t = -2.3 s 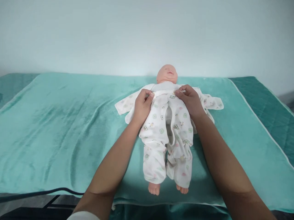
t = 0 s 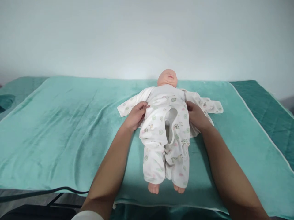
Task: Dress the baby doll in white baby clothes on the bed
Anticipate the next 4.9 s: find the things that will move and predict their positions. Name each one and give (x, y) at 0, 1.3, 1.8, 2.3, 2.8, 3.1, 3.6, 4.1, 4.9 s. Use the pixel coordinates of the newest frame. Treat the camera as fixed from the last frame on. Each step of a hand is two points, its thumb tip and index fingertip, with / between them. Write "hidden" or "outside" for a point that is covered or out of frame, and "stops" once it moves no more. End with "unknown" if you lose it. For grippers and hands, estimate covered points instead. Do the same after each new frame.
left hand: (152, 107)/(147, 110) (156, 108)/(157, 103) (153, 104)/(157, 103) (153, 105)/(155, 102) (154, 105)/(154, 101) (154, 103)/(155, 101) (154, 110)/(155, 108) (153, 111)/(153, 106) (153, 110)/(156, 105)

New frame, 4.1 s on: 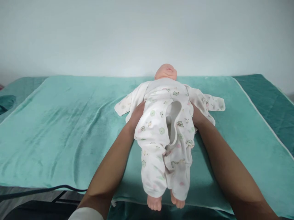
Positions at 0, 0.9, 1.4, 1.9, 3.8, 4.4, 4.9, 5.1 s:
left hand: (151, 109)/(152, 103) (151, 107)/(155, 102) (153, 104)/(154, 98) (151, 103)/(152, 101) (149, 104)/(151, 104) (150, 99)/(151, 95) (155, 101)/(153, 99) (156, 101)/(152, 101)
right hand: (175, 107)/(172, 98) (174, 106)/(173, 101) (174, 107)/(172, 103) (174, 107)/(171, 102) (177, 102)/(176, 106) (180, 98)/(179, 98) (173, 103)/(179, 101) (173, 102)/(180, 103)

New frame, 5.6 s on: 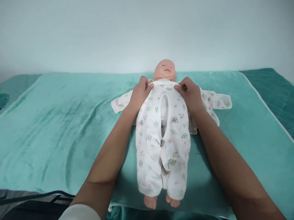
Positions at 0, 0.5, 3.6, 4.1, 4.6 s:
baby doll: (165, 71) (165, 70) (164, 67) (164, 64) (162, 68)
white patterned baby pants: (163, 134) (163, 130) (167, 129) (167, 127) (165, 123)
right hand: (174, 84)/(180, 91) (174, 83)/(176, 86) (176, 101)/(173, 97) (175, 100)/(175, 102) (181, 97)/(177, 94)

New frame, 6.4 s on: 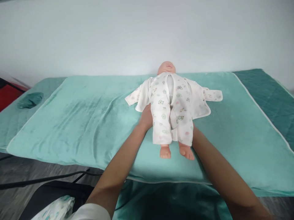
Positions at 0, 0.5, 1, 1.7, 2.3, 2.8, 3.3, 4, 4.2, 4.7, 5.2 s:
white patterned baby pants: (171, 109) (170, 111) (171, 115) (167, 118) stops
white patterned baby shirt: (172, 95) (172, 95) (172, 95) (170, 98) (169, 97) (168, 97) (167, 99) (166, 100) (166, 100) (166, 102) (166, 105)
left hand: (162, 111)/(161, 106) (154, 118)/(155, 119) (148, 124)/(152, 127) (138, 113)/(140, 109) (136, 109)/(132, 107) (140, 109)/(140, 111) (142, 105)/(143, 106) (165, 114)/(172, 104) (153, 109)/(157, 101) (151, 88)/(156, 85) (162, 71)/(167, 69)

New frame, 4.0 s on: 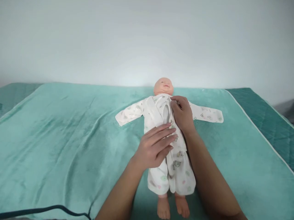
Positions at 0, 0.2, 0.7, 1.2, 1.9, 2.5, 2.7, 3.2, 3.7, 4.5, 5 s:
left hand: (170, 148)/(180, 138) (155, 143)/(160, 134) (150, 108)/(155, 104) (163, 91)/(168, 88) (162, 96)/(166, 92) (162, 96)/(166, 93) (163, 96)/(166, 93) (165, 97)/(166, 90) (163, 96)/(165, 92) (159, 97)/(166, 96) (160, 97)/(166, 94)
right hand: (173, 103)/(170, 100) (174, 102)/(171, 100) (175, 100)/(171, 98) (176, 98)/(173, 96) (169, 95)/(167, 94) (167, 95)/(165, 95) (167, 95)/(165, 95) (167, 97)/(166, 95) (168, 97)/(166, 95) (171, 97)/(166, 98) (173, 98)/(167, 97)

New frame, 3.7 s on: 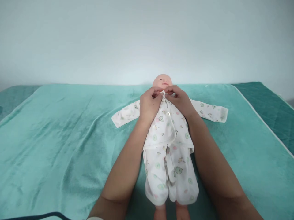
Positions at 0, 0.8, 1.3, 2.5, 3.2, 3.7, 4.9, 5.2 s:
left hand: (161, 94)/(163, 90) (157, 96)/(164, 94) (158, 95)/(165, 92) (162, 104)/(163, 104) (164, 103)/(165, 102) (165, 102)/(167, 101) (165, 102)/(167, 101) (164, 103)/(168, 103)
right hand: (166, 96)/(164, 93) (170, 95)/(165, 96) (173, 96)/(165, 95) (171, 113)/(170, 107) (172, 103)/(172, 105) (173, 103)/(172, 104) (172, 103)/(170, 102) (172, 103)/(169, 102)

